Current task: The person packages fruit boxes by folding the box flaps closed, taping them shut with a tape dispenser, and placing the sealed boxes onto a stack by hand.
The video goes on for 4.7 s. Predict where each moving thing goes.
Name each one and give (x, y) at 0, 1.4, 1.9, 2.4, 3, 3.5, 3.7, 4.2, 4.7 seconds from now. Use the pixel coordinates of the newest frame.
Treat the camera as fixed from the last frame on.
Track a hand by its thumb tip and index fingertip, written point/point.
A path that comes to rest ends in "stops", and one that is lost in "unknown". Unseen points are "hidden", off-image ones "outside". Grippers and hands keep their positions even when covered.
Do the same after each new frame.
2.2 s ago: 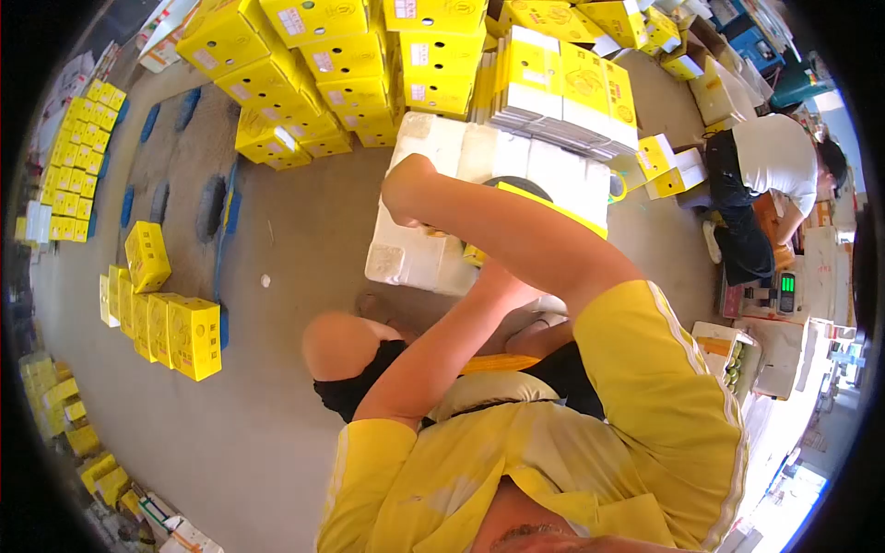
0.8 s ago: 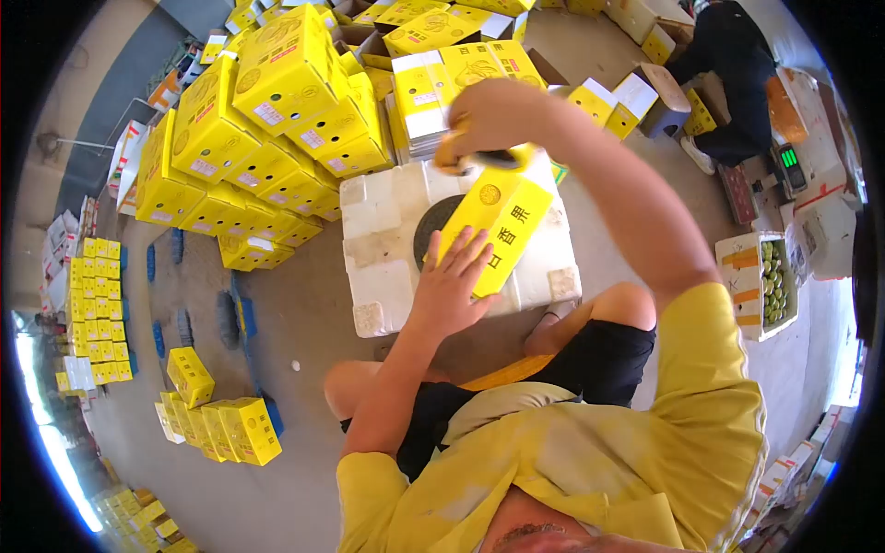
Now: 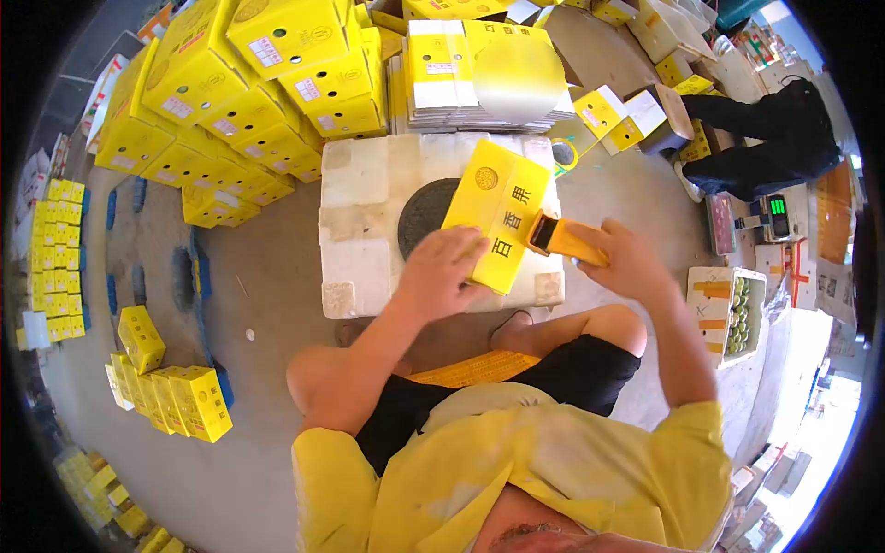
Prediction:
yellow cardboard fruit box: (495, 214) (459, 207) (435, 220) (454, 248) (436, 228) (434, 221) (434, 221) (425, 236) (433, 224)
orange tape dispenser with tape roll: (567, 239) (475, 325) (479, 310) (471, 364) (518, 314) (519, 315) (513, 311) (521, 303) (521, 303)
left hand: (485, 288)/(485, 241) (523, 169)/(492, 139) (449, 175)/(418, 137) (455, 256)/(443, 228) (426, 265)/(420, 233) (456, 254)/(447, 175) (455, 260)/(461, 180) (472, 255)/(432, 180) (406, 194)/(398, 180)
right hand: (587, 269)/(575, 229) (475, 308)/(468, 295) (480, 301)/(467, 281) (469, 360)/(456, 332) (531, 306)/(519, 301) (533, 310)/(526, 294) (528, 305)/(519, 289) (532, 297)/(519, 286) (538, 296)/(528, 284)

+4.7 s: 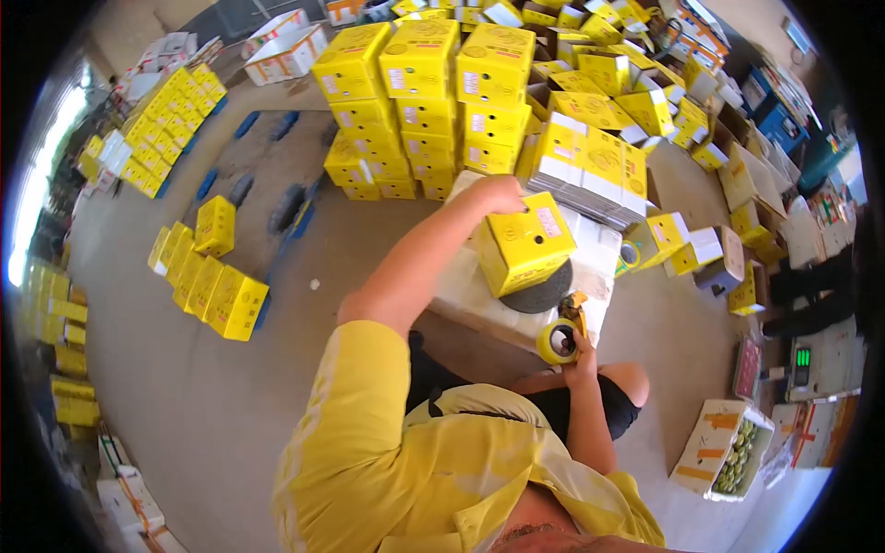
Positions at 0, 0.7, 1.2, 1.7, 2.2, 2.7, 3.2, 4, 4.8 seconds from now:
yellow cardboard fruit box: (524, 245) (525, 253) (475, 257) (380, 256) (277, 185) (324, 144) (331, 141) stops
orange tape dispenser with tape roll: (561, 333) (564, 328) (560, 329) (556, 322) (546, 312) (542, 317) (526, 304) (541, 309) (534, 338)
left hand: (519, 211)/(515, 203) (513, 228)/(511, 199) (429, 263)/(417, 233) (349, 266)/(342, 246) (259, 171)/(248, 171) (326, 159)/(311, 163) (357, 197)/(354, 186) (591, 472)/(622, 485) (597, 457)/(620, 447)
right hand: (577, 330)/(572, 321) (577, 328)/(574, 315) (576, 328)/(568, 319) (579, 319)/(569, 314) (571, 317)/(565, 314) (568, 329)/(565, 325) (548, 321)/(548, 312) (541, 349)/(549, 326) (540, 344)/(549, 323)

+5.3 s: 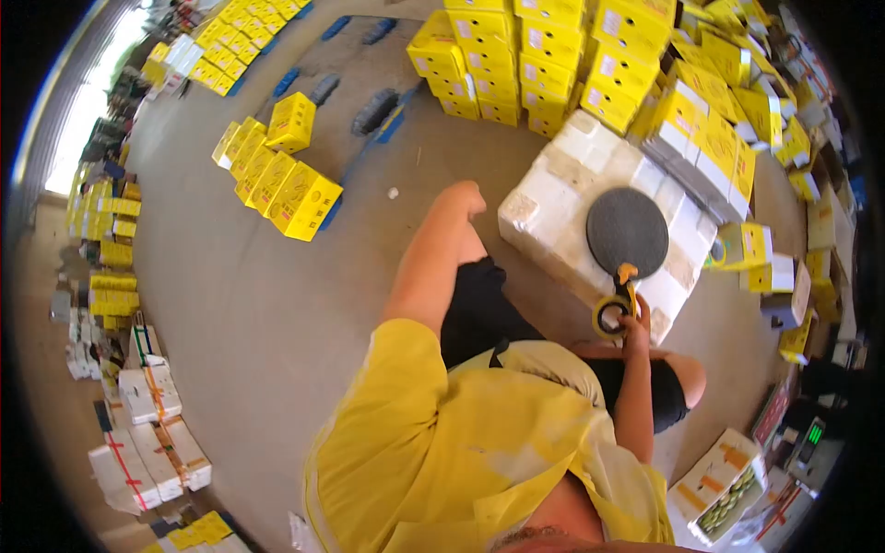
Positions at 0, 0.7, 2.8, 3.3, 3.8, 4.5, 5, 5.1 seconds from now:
orange tape dispenser with tape roll: (617, 304) (643, 257) (654, 253) stops
left hand: (480, 207)/(473, 209) (503, 205)/(498, 211) (489, 230)/(477, 228) (509, 137)/(499, 143) (498, 122)/(490, 130) (507, 98)/(499, 99) (768, 337)/(757, 323) (775, 362)/(765, 349)
right hand: (621, 318)/(634, 292) (649, 258)/(668, 261) (663, 341)/(663, 346) (576, 374)/(594, 349) (715, 346)/(707, 346) (702, 318)/(690, 311) (655, 549)/(652, 544) outside/(631, 552)

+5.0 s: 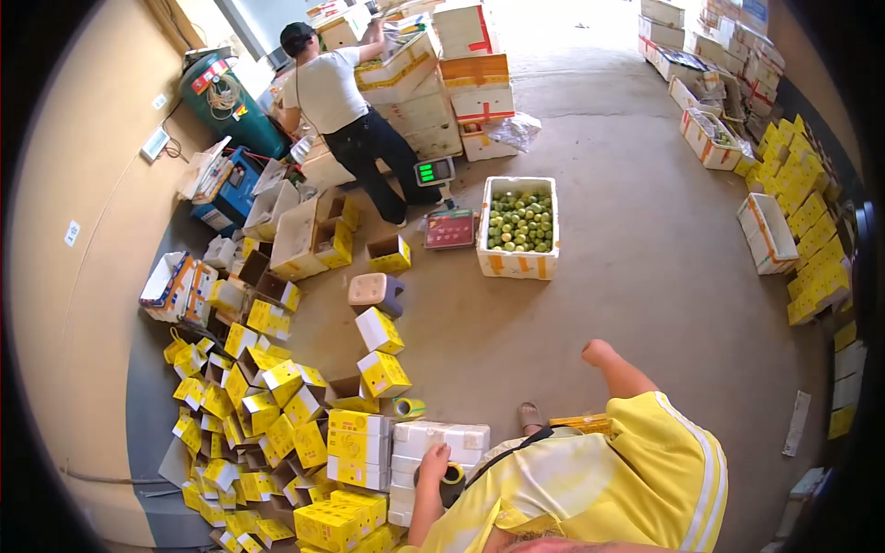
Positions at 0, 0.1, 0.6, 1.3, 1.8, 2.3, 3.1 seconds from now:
left hand: (448, 450)/(444, 447) (453, 438)/(450, 435) (448, 477)/(447, 476) (482, 520)/(482, 516) (491, 510)/(495, 509) (493, 537)/(499, 535) outside
right hand: (582, 357)/(582, 357) (595, 357)/(595, 359) (572, 408)/(575, 411) (496, 404)/(497, 403) (497, 385)/(497, 383) (479, 410)/(480, 410) (455, 505)/(455, 503)

